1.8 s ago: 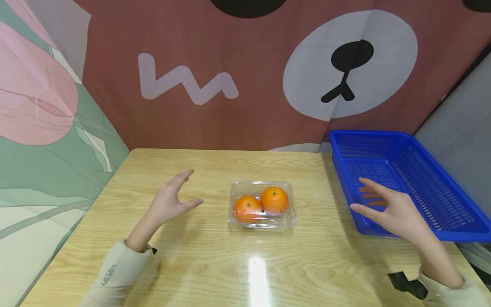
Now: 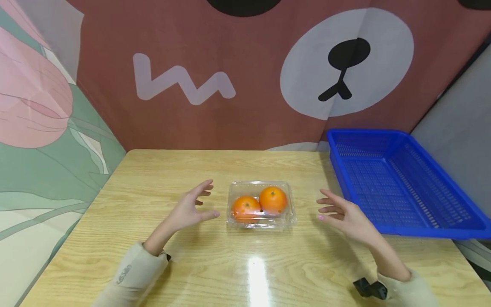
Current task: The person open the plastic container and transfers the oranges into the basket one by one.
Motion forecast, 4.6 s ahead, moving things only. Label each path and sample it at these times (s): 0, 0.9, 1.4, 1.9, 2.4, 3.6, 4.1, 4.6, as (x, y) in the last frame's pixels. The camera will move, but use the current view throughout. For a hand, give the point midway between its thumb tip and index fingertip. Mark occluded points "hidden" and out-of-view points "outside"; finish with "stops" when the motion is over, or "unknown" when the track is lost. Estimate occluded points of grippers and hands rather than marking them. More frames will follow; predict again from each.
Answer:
left hand: (218, 197) (226, 201) (231, 203) (235, 204) (242, 205) (247, 206) stops
right hand: (321, 204) (303, 207) (298, 207) (294, 209) stops

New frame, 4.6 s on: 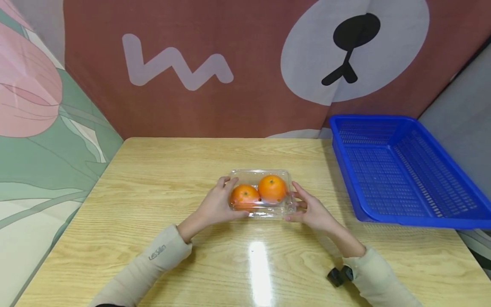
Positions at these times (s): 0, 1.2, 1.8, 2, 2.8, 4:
left hand: (246, 196) (245, 194) (244, 191) (244, 192) (244, 190) (242, 184)

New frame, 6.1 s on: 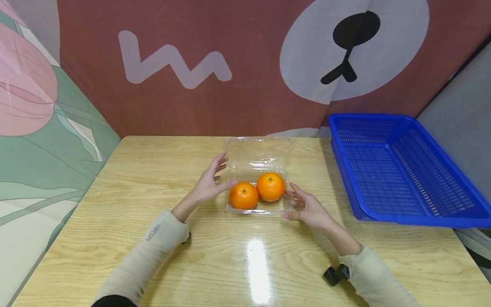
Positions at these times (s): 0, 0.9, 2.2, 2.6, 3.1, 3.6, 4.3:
left hand: (232, 167) (230, 166) (229, 169) (229, 171) (228, 172) (225, 178) (227, 186)

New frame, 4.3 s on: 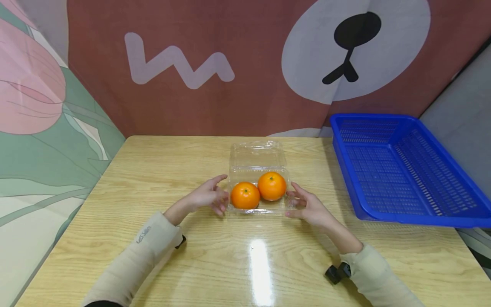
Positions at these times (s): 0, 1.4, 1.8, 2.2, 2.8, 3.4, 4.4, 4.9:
right hand: (291, 197) (295, 190) (290, 185) (284, 183) (277, 184) (272, 186) (273, 186) (276, 183)

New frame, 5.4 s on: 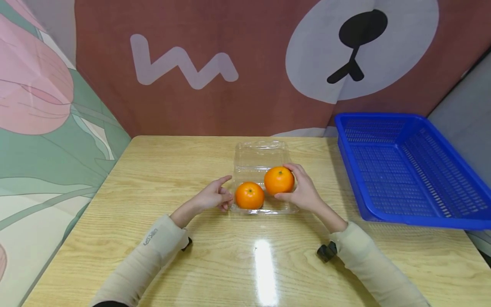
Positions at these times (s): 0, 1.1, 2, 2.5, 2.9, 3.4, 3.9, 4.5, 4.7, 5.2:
orange: (279, 181) (284, 172) (289, 164) (294, 161) (302, 155) (314, 149) (331, 141) (355, 128) (360, 125) (376, 121)
right hand: (281, 181) (286, 172) (292, 163) (296, 160) (304, 153) (317, 147) (334, 138) (357, 124) (363, 120) (381, 114)

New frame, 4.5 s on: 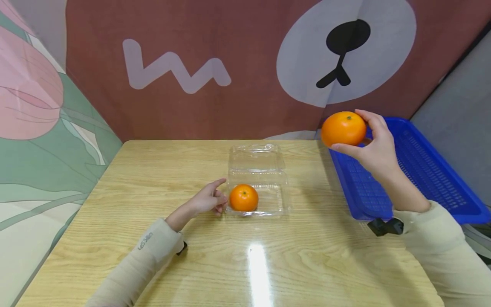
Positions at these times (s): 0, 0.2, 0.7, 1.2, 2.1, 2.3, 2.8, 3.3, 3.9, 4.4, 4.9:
orange: (344, 130) (349, 128) (364, 124) (370, 121) (371, 123) (371, 125) (369, 130) (370, 135) (366, 139) (360, 143) (356, 149)
right hand: (346, 126) (351, 122) (368, 117) (374, 114) (376, 116) (376, 118) (375, 123) (375, 129) (372, 134) (365, 140) (358, 146)

